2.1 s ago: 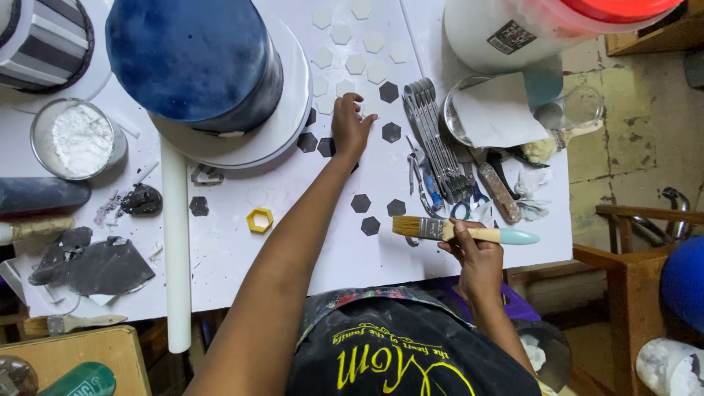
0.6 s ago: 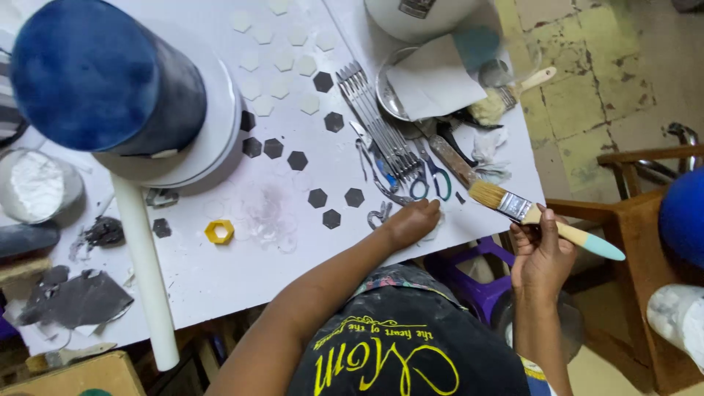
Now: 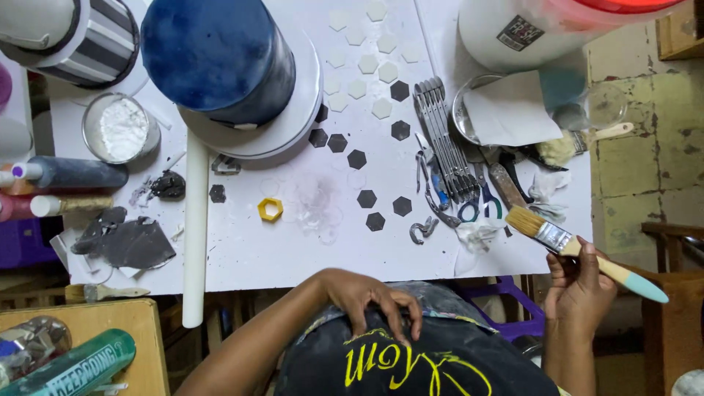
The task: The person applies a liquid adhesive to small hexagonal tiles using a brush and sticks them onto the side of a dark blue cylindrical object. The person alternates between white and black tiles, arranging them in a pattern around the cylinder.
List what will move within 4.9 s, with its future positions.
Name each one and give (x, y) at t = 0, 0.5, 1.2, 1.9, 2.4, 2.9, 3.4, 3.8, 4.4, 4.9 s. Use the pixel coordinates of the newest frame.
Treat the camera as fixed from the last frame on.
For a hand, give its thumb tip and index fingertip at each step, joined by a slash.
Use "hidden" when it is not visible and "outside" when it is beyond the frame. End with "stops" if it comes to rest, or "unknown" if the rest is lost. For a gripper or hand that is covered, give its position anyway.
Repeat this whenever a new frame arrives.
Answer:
paintbrush with teal-tipped handle: (583, 252) (552, 228) (543, 233) (395, 199) (371, 199) (344, 205) (341, 205) (324, 208) (340, 140) (324, 152)
white hexagonal tile: (382, 108) (382, 108) (381, 114) (319, 213) (291, 214) (288, 221) (283, 216) (277, 218) (221, 162) (212, 136)
left hand: (358, 337)/(402, 345) (374, 157)/(378, 148) (389, 115)/(382, 109) (329, 221)/(325, 207) (289, 218)/(277, 194) (279, 213)/(287, 207) (270, 213)/(279, 204) (267, 212)/(278, 202) (206, 168)/(207, 156) (197, 142)/(197, 133)
right hand: (589, 244)/(580, 241) (555, 220)/(548, 218) (542, 223)/(535, 222) (388, 192)/(385, 192) (363, 191)/(360, 191) (327, 202)/(330, 200) (323, 199)/(326, 197) (307, 203)/(312, 202) (328, 121)/(331, 117) (312, 135)/(310, 134)

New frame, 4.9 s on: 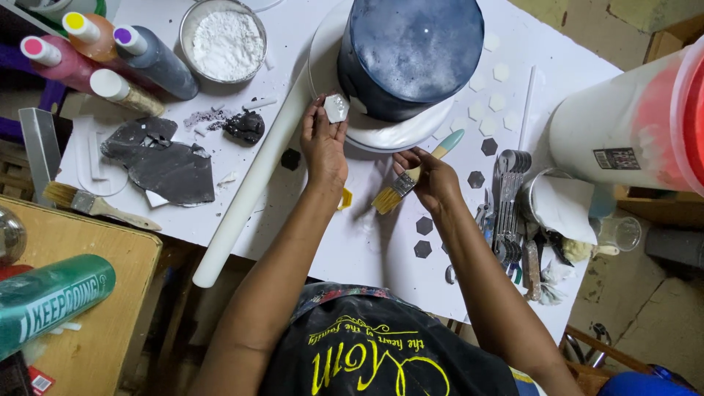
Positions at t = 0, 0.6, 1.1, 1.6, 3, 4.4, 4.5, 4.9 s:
paintbrush with teal-tipped handle: (418, 172) (417, 176) (423, 174) (423, 173) (540, 263) (482, 301) stops
white hexagonal tile: (336, 108) (336, 98) (336, 76) (334, 87) (348, 191) (416, 224) (423, 206) (432, 175)
dark blue cylindrical cake on a white turntable: (409, 55) (409, 52) (410, 51) (411, 51) (387, 47) stops
left hand: (319, 106)/(321, 97) (321, 96)/(320, 87) (323, 77)/(321, 64) (320, 91)/(316, 79) (337, 193)/(342, 180) (384, 215)/(397, 212) (388, 217)/(392, 216) (355, 313)/(355, 311)
right hand: (417, 152)/(410, 148) (417, 158)/(406, 151) (424, 157)/(417, 149) (424, 157)/(418, 149) (541, 262)/(537, 255) (425, 223)/(426, 223) (426, 210)/(431, 206) (438, 183)/(439, 181)

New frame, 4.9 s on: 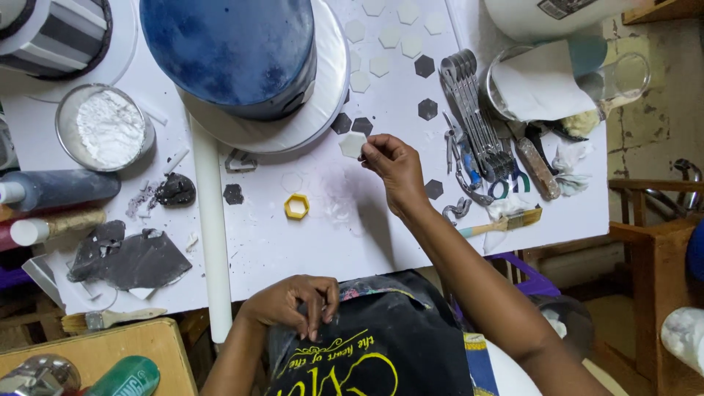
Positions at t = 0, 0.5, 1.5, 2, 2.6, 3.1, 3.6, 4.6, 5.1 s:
white hexagonal tile: (352, 144) (347, 130) (304, 94) stops
white paper towel: (539, 85) (539, 85) (539, 85) (542, 109) (502, 187) (456, 228) (417, 262) (448, 221) (551, 151)
left hand: (310, 337)/(314, 332) (256, 209)/(315, 181) (429, 357)/(437, 346) (402, 242)/(423, 223) (464, 248)/(465, 209) (438, 216)/(493, 218) (431, 243)/(426, 241) (453, 227)/(474, 241) (375, 143)/(367, 136)
right hand: (364, 147)/(366, 144) (360, 131)/(359, 133) (570, 192)/(579, 181) (552, 147)/(573, 130) (549, 178)/(511, 172) (452, 203)/(451, 225) (418, 244)/(435, 270) (467, 215)/(453, 219) (555, 146)/(567, 141)

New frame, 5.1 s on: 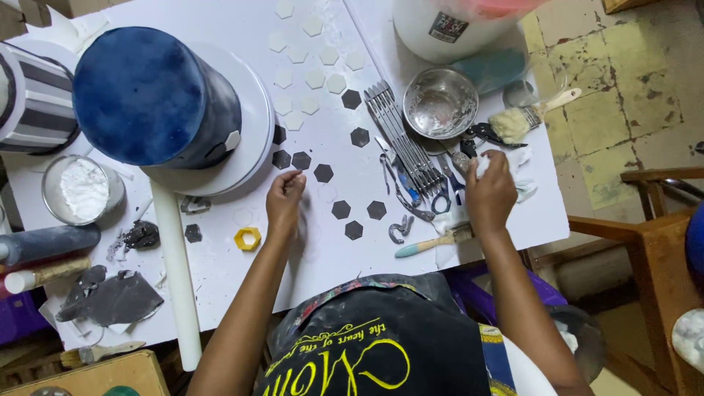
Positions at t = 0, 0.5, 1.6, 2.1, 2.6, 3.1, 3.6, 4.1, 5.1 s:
white hexagonal tile: (294, 120) (294, 120) (294, 120) (294, 120) (294, 120) (294, 120) (297, 126) (299, 127) (336, 207)
left hand: (306, 178)/(302, 171) (298, 128)/(280, 124) (326, 183)/(314, 170) (323, 175)/(311, 161) (292, 118)/(334, 125) (325, 240)/(336, 182) (235, 344)/(232, 348) (205, 291)/(226, 278) (326, 205)/(337, 192)
right hand: (473, 162)/(485, 157) (438, 241)/(441, 238) (407, 250)/(408, 246) (408, 254)/(407, 248) (425, 257)/(429, 255) (384, 218)/(384, 213) (297, 129)/(302, 117) (297, 136)/(302, 117) (425, 248)/(427, 248)

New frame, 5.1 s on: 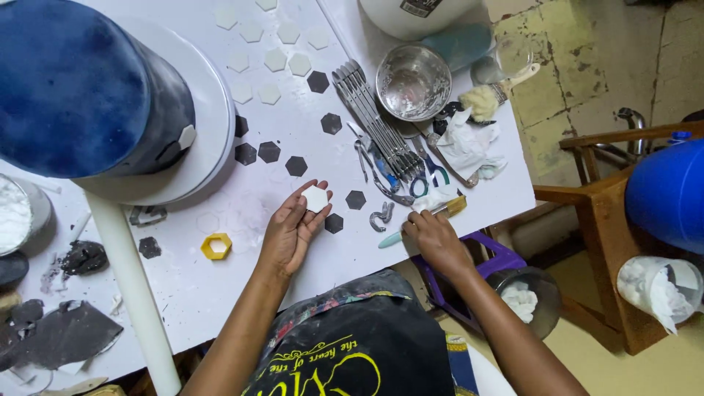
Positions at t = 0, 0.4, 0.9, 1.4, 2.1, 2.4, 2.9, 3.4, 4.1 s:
paintbrush with teal-tipped handle: (424, 222) (492, 206) (543, 163) (505, 128) (393, 195) (401, 193) (387, 196) (467, 178) (445, 172)
white hexagonal tile: (315, 199) (313, 207) (312, 216) (320, 213) (311, 215) (310, 213) (311, 214) (299, 215) (267, 213)
left hand: (305, 199)/(314, 183) (300, 209)/(309, 193) (299, 218)/(307, 199) (304, 216)/(314, 200) (300, 208)/(316, 195) (297, 211)/(311, 199) (300, 209)/(314, 198) (284, 212)/(298, 198) (265, 208)/(276, 204)
right hand: (408, 231)/(409, 231) (478, 211)/(490, 206) (540, 162)/(539, 162) (546, 120)/(521, 120) (413, 183)/(401, 185) (420, 182)/(408, 183) (406, 185)/(397, 188) (465, 184)/(460, 178) (283, 210)/(282, 205)

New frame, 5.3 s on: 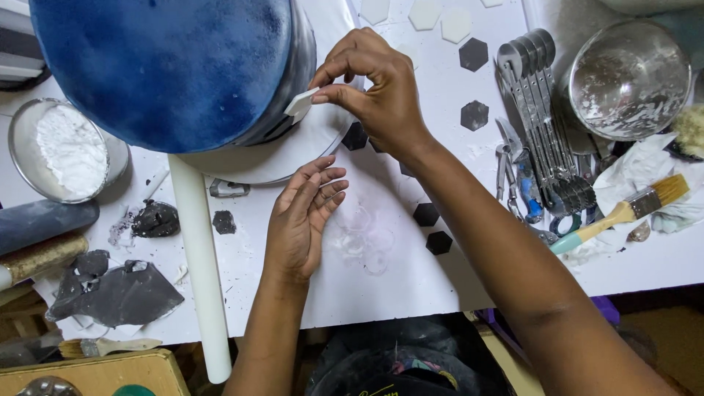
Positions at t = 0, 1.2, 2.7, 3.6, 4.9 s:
paintbrush with teal-tipped handle: (620, 213) (620, 213) (620, 213) (627, 214) (652, 250)
white hexagonal tile: (301, 102) (293, 110) (289, 101) (281, 110) (281, 110)
black hexagonal tile: (406, 168) (406, 168) (406, 168) (406, 168) (476, 224)
left hand: (317, 175)/(330, 160) (304, 148)/(313, 132) (284, 136)/(290, 115) (397, 208)/(389, 195) (477, 223)/(470, 204)
right hand: (304, 91)/(313, 86) (304, 99)/(312, 95) (287, 95)/(324, 47) (565, 206)/(559, 198) outside/(695, 251)

